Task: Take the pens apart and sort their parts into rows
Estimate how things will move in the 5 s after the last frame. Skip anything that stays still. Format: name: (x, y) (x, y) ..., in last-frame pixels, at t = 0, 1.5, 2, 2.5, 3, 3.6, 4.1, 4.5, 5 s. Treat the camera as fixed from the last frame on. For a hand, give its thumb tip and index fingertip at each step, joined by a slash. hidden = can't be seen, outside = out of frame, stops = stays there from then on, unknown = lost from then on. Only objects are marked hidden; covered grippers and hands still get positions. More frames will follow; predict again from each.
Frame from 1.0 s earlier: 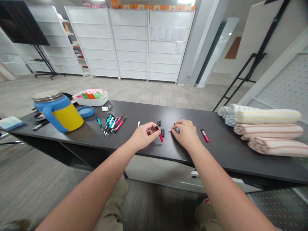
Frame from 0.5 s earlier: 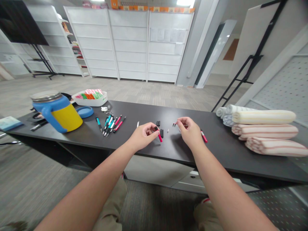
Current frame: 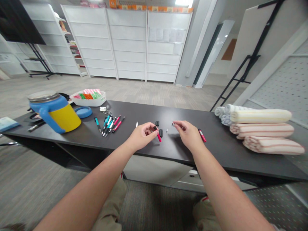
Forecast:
small white pen clicker part: (174, 124) (172, 129) stops
right hand: (176, 126)/(173, 124) (173, 129)/(174, 130) (171, 130)/(171, 131) (179, 129)/(181, 128) (180, 129)/(180, 130) (176, 133)/(174, 132) (178, 131)/(178, 133) (177, 134)/(174, 133) (174, 132)/(175, 133)

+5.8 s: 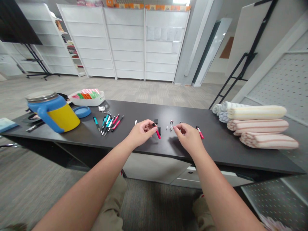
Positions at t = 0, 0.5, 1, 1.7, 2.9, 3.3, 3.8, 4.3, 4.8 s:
red pen barrel: (158, 134) (179, 138) (214, 138) (202, 142) (203, 135) stops
red pen with black end: (117, 124) (117, 124) (117, 124) (117, 124) (117, 124) (117, 123) (116, 122) (140, 128) (145, 130)
left hand: (158, 129)/(156, 128) (166, 138)/(166, 135) (154, 157)/(154, 158) (140, 158)/(139, 161) (121, 133)/(122, 131) (115, 130)/(113, 130) (100, 116)/(102, 116) (128, 126)/(128, 124) (135, 129)/(135, 130)
right hand: (173, 130)/(173, 131) (174, 138)/(174, 138) (208, 135)/(208, 135) (208, 136)/(210, 139) (207, 135)/(209, 138) (208, 134)/(209, 137) (211, 134)/(211, 135) (159, 135)/(156, 140) (155, 134)/(155, 140)

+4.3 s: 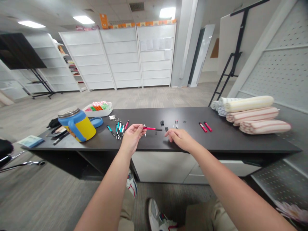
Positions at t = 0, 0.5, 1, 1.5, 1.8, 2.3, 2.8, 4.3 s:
small silver pen tip: hidden hidden hidden hidden hidden (167, 129) (187, 130) (189, 122)
left hand: (143, 126)/(142, 126) (148, 128)/(147, 130) (148, 128)/(147, 130) stops
right hand: (169, 131)/(167, 137) (165, 131)/(166, 137) (165, 131)/(165, 134) (165, 132)/(165, 133) (165, 132)/(165, 131) (168, 130)/(168, 129) (189, 129)/(189, 131) (203, 155)/(208, 151)

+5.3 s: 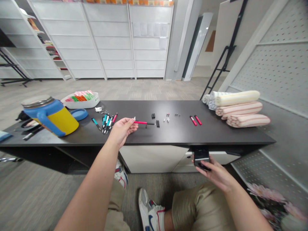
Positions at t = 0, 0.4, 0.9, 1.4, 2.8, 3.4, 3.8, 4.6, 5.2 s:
red pen with black end: (142, 123) (142, 122) (142, 122) (142, 122) (142, 123) (143, 124) (145, 129) stops
left hand: (135, 119)/(134, 122) (135, 120)/(134, 122) (135, 119)/(134, 121) (135, 119)/(134, 121) (135, 119)/(134, 121) (136, 121)/(135, 123) (142, 128)/(142, 126) (144, 130)/(145, 132) (143, 129)/(145, 130)
right hand: (202, 161)/(200, 151) (199, 164)/(199, 151) (198, 163)/(198, 150) (198, 164)/(197, 153) (211, 152)/(212, 154) (152, 125)/(150, 128) (150, 129)/(149, 132) (150, 131)/(149, 132) (153, 129)/(152, 128)

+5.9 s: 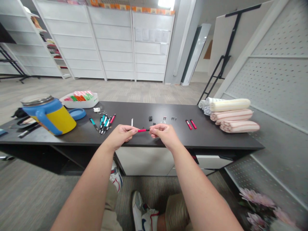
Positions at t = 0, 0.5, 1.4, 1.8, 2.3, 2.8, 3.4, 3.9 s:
red pen with black end: (143, 130) (142, 131) (142, 133) (142, 133) (140, 130) (132, 122) (127, 120) (125, 119)
black pen grip sleeve: hidden hidden hidden hidden hidden (157, 123) (147, 116) (146, 119)
left hand: (137, 130)/(140, 132) (138, 131)/(140, 133) (138, 132)/(140, 135) (137, 131)/(139, 135) (135, 128)/(137, 132) (126, 122)/(127, 125) (121, 120)/(122, 126) (119, 119)/(120, 125)
right hand: (150, 130)/(150, 129) (147, 132)/(147, 129) (147, 134)/(147, 134) (147, 134)/(148, 134) (150, 130)/(151, 129) (159, 123)/(157, 120) (146, 114)/(147, 114) (146, 116)/(145, 116)

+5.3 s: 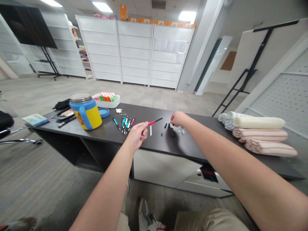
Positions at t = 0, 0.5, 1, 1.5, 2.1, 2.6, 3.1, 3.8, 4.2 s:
right hand: (170, 123)/(171, 124) (164, 124)/(170, 127) (163, 124)/(168, 127) (169, 130)/(165, 123) (162, 127)/(161, 124) (164, 124)/(167, 125) (166, 128)/(165, 123) (160, 126)/(161, 124) (160, 126)/(161, 123)

